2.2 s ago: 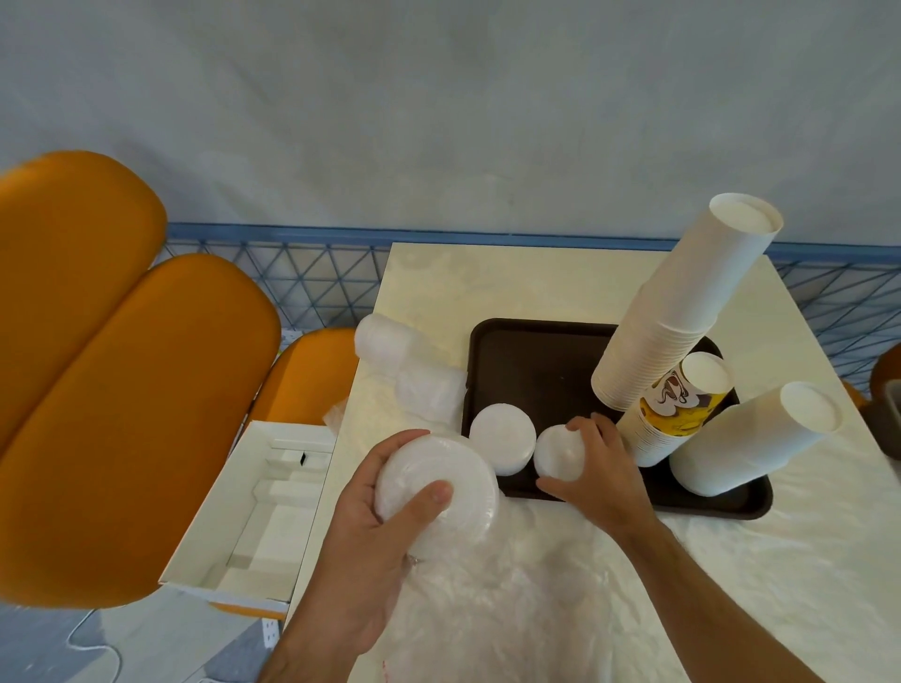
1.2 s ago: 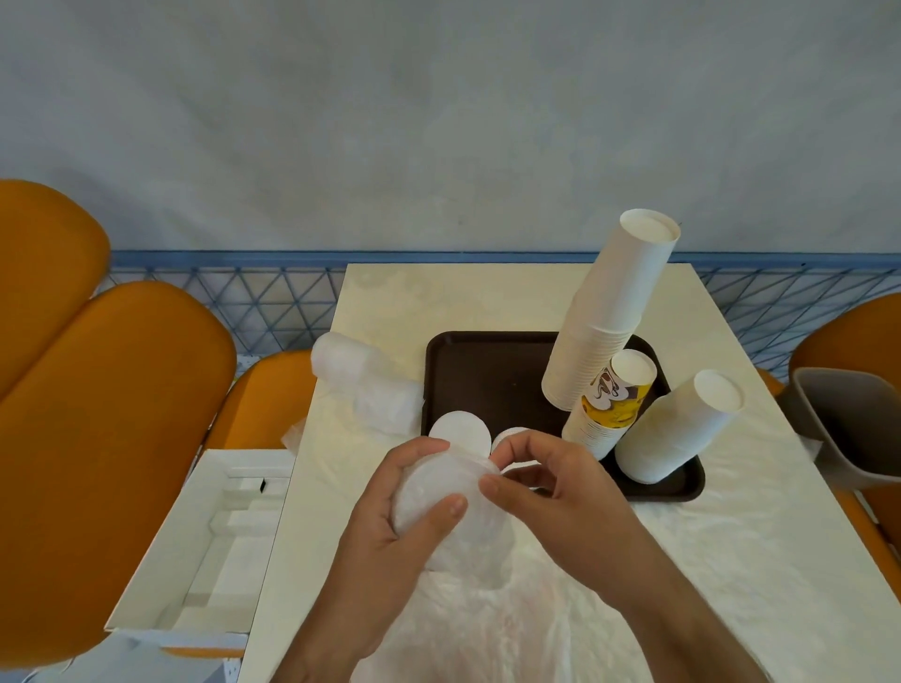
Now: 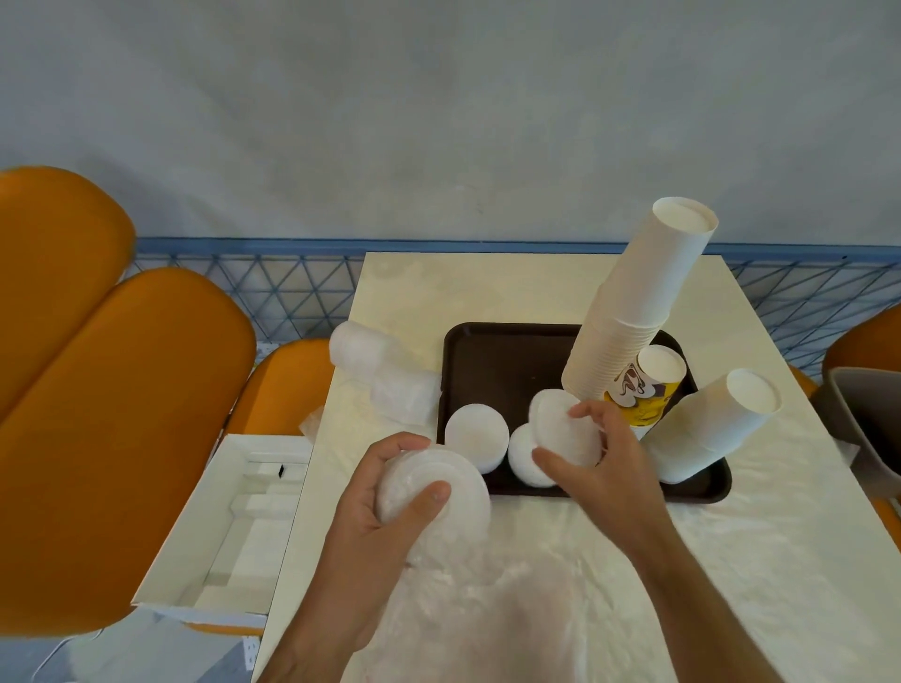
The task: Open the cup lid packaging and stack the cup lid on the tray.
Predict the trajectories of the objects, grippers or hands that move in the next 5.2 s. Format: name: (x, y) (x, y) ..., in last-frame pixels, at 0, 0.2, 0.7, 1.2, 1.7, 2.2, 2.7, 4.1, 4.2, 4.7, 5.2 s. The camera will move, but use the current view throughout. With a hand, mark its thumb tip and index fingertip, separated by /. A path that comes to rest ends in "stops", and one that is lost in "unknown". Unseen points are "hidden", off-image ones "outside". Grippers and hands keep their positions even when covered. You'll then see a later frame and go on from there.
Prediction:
clear plastic lid sleeve: (436, 521) (428, 524) (411, 526) (412, 520) (454, 519) (463, 530) (469, 541) (409, 522) (409, 524) (426, 536) (469, 544)
white plastic cup lid: (565, 428) (551, 434) (534, 449) (535, 449) (543, 442) hidden hidden hidden hidden hidden hidden
white plastic cup lid: (434, 503) (425, 503) (404, 503) (406, 494) (447, 494) (481, 457) (489, 461) (534, 447) (535, 447) (545, 449) (545, 449)
white plastic cup lid: hidden hidden hidden hidden hidden hidden hidden (416, 500) (416, 500) (426, 506) (459, 513)
left hand: (444, 482)/(428, 446) (439, 489)/(421, 450) (424, 502)/(404, 450) (440, 510)/(400, 435) (463, 481)/(438, 428) (464, 487)/(448, 448) (470, 487)/(467, 479) (429, 503)/(420, 482) (428, 503)/(418, 476) (441, 501)/(411, 441) (471, 491)/(448, 440)
right hand: (531, 455)/(568, 412) (529, 459)/(558, 418) (514, 474)/(539, 433) (521, 473)/(545, 431) (480, 469)/(476, 451) (516, 451)/(515, 454) (468, 520)/(497, 441) (516, 482)/(540, 445) (517, 480)/(540, 446) (525, 454)/(536, 437) (487, 483)/(488, 467)

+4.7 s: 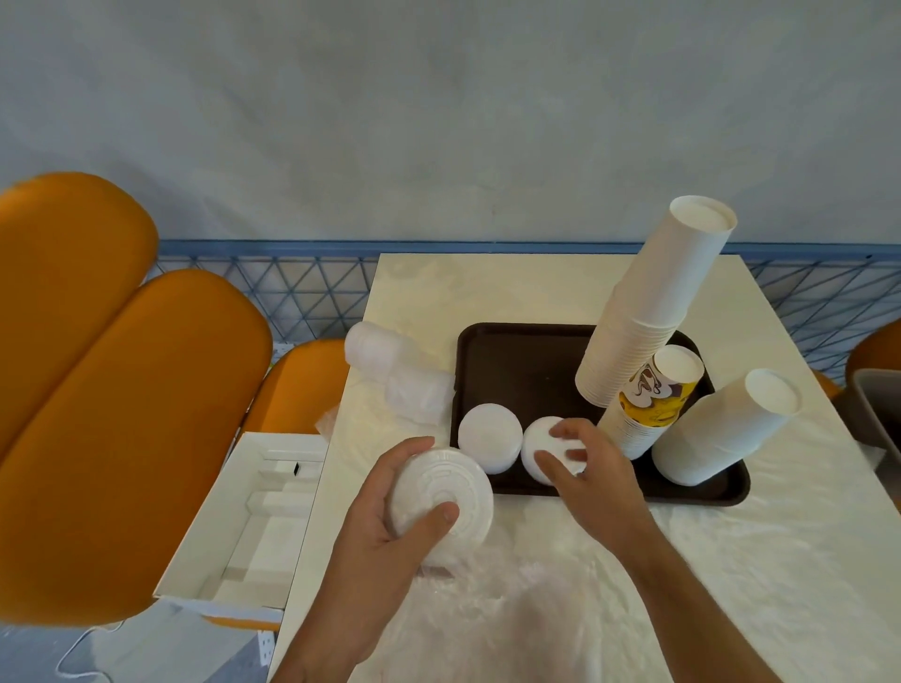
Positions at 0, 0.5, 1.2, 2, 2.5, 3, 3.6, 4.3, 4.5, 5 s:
clear plastic lid sleeve: (441, 532) (484, 540) (498, 546) (496, 557) (491, 564) (489, 548) (457, 536) (436, 528) (437, 523) (472, 514)
white plastic cup lid: (441, 503) (475, 513) (495, 519) (514, 489) (509, 494) (513, 480) (561, 439) (549, 446) (549, 445) (561, 444)
white plastic cup lid: hidden hidden hidden hidden hidden hidden (450, 496) (427, 485) (429, 478) (466, 471)
left hand: (456, 498)/(426, 438) (486, 488)/(462, 438) (510, 502)/(486, 451) (517, 533)/(480, 436) (507, 526)/(473, 430) (490, 486)/(464, 429) (450, 494)/(432, 436) (429, 486)/(408, 433) (432, 477)/(403, 423) (464, 471)/(442, 416)
right hand: (538, 454)/(549, 436) (501, 480)/(502, 465) (528, 488)/(528, 485) (548, 475)/(539, 444) (491, 544)/(516, 450) (494, 525)/(512, 457) (542, 458)/(564, 431) (533, 475)/(554, 447) (534, 476)/(556, 440) (494, 451)/(492, 433)

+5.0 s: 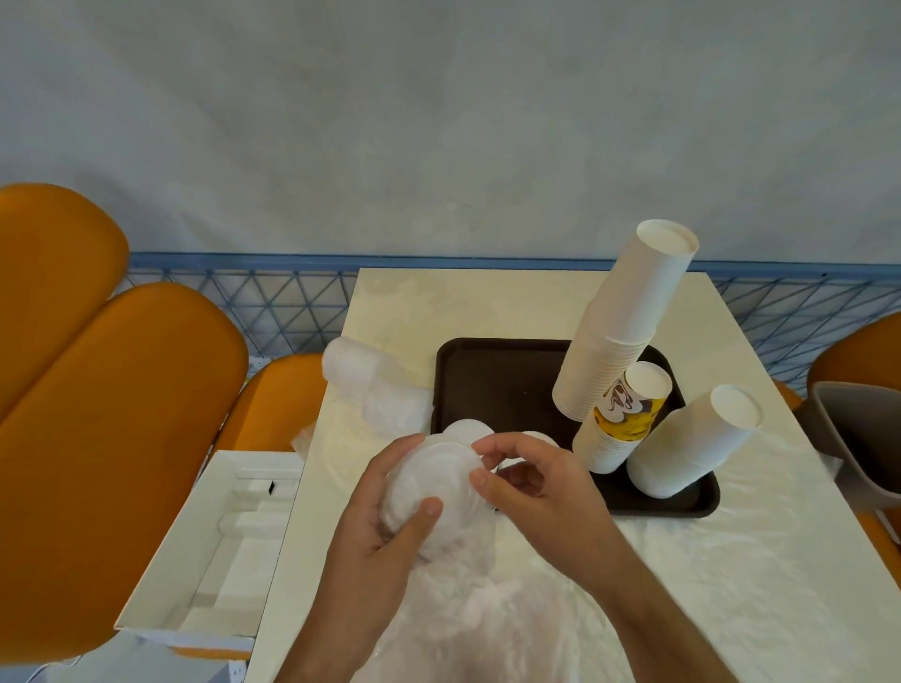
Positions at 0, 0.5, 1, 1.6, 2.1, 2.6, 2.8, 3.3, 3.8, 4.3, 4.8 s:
clear plastic lid sleeve: (448, 535) (454, 557) (462, 567) (461, 568) (424, 546) (405, 553) (403, 555) (407, 558) (446, 574) stops
white plastic cup lid: (439, 493) (452, 516) (470, 495) (476, 501) (543, 440) (526, 460) stops
white plastic cup lid: hidden hidden hidden hidden (418, 505) (398, 513) (397, 516) (398, 518) (435, 521) (452, 506) (460, 507)
left hand: (439, 492)/(418, 436) (443, 503)/(425, 465) (440, 506)/(444, 490) (434, 509)/(468, 492) (422, 499)/(406, 454) (411, 507)/(381, 463) (410, 514)/(381, 466) (410, 514)/(384, 474) (436, 516)/(415, 483) (429, 518)/(420, 497) (438, 521)/(428, 495)
right hand: (470, 470)/(468, 452) (488, 482)/(490, 485) (466, 520)/(488, 477) (454, 531)/(477, 475) (516, 463)/(545, 434) (507, 483)/(529, 451) (508, 486)/(528, 452) (493, 453)/(499, 437) (470, 502)/(469, 492) (484, 490)/(478, 468) (495, 496)/(490, 482)

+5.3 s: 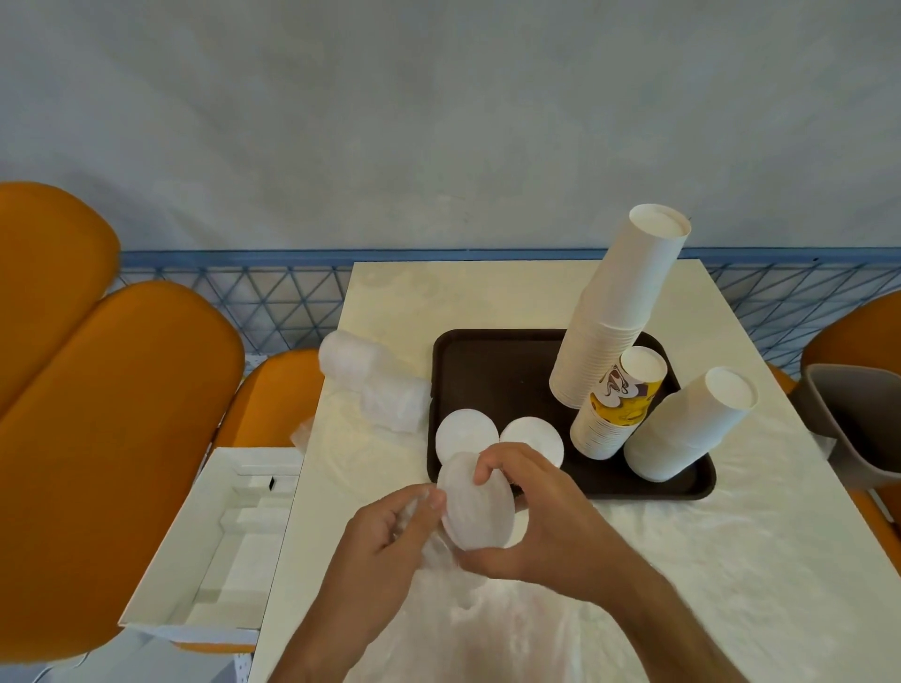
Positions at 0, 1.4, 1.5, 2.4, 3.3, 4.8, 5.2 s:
clear plastic lid sleeve: (439, 552) (400, 472) (399, 465) (443, 463) (456, 461) (490, 433) (484, 437)
white plastic cup lid: (476, 500) (531, 447) stops
left hand: (441, 484)/(466, 501) (364, 428)/(362, 406) (362, 417)/(348, 391) (416, 453)/(424, 480) (405, 443)/(400, 396) (397, 503)/(392, 456) (349, 520)/(363, 424)
right hand: (455, 559)/(473, 476) (460, 492)/(448, 482) (448, 518)/(423, 510) (476, 484)/(449, 430) (519, 473)/(520, 373) (582, 472)/(601, 348) (608, 480)/(618, 341)

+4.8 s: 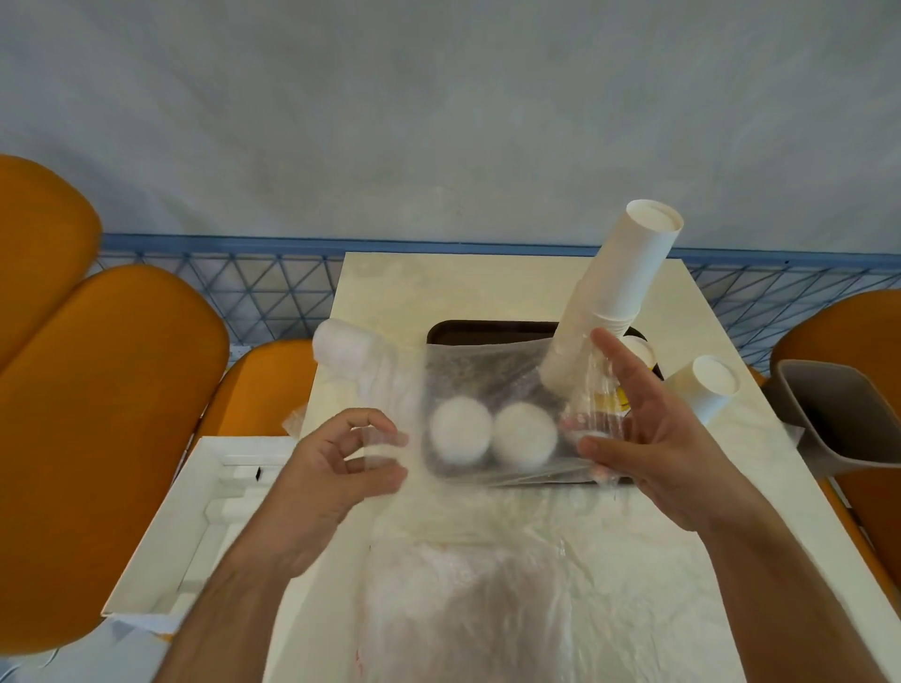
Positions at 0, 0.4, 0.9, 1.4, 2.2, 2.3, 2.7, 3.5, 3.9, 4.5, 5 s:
clear plastic lid sleeve: (493, 415) (489, 419) (475, 466) (464, 584) (453, 619) (461, 607) stops
wrapped pack of cup lids: (389, 386) (389, 386) (389, 386) (389, 386) (389, 386) (389, 386) (389, 386) (389, 386) (396, 385) (386, 405) (456, 439)
left hand: (405, 480)/(399, 435) (360, 495)/(372, 403) (384, 500)/(388, 385) (381, 609)/(392, 515) (408, 669)/(413, 539) (405, 638)/(406, 535) (424, 626)/(457, 559) (408, 443)/(381, 395) (429, 400)/(387, 364) (408, 422)/(357, 378) (476, 469)/(417, 412)
right hand: (584, 448)/(602, 332) (611, 453)/(619, 325) (586, 515)/(599, 363) (546, 606)/(543, 542) (467, 635)/(461, 577) (466, 640)/(459, 581) (469, 636)/(462, 577) (456, 639)/(453, 557) (458, 632)/(455, 554) (457, 632)/(454, 551) (458, 471)/(436, 452)

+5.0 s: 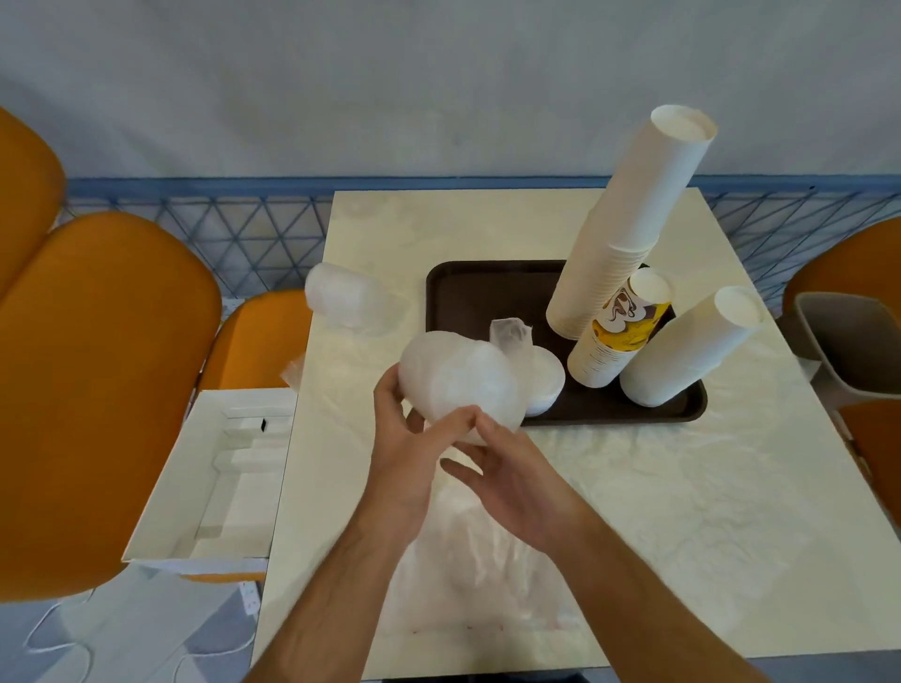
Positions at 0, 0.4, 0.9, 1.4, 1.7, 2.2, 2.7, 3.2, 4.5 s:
wrapped pack of cup lids: (462, 383) (495, 372) (560, 357) (581, 359) (601, 364) (587, 324) (575, 321) (572, 325) (576, 310)
left hand: (484, 413)/(419, 356) (533, 429)/(462, 345) (472, 354)/(485, 360) (498, 328)/(522, 332) (533, 361)/(515, 370) (504, 360)/(497, 349) (554, 363)/(544, 376) (470, 310)/(482, 342) (521, 328)/(498, 335)
right hand: (465, 415)/(441, 397) (510, 387)/(481, 341) (629, 385)/(539, 326) (585, 335)/(514, 326) (588, 338)/(515, 333) (639, 303)/(549, 285) (618, 310)/(525, 293) (633, 306)/(542, 270) (608, 298)/(532, 269)

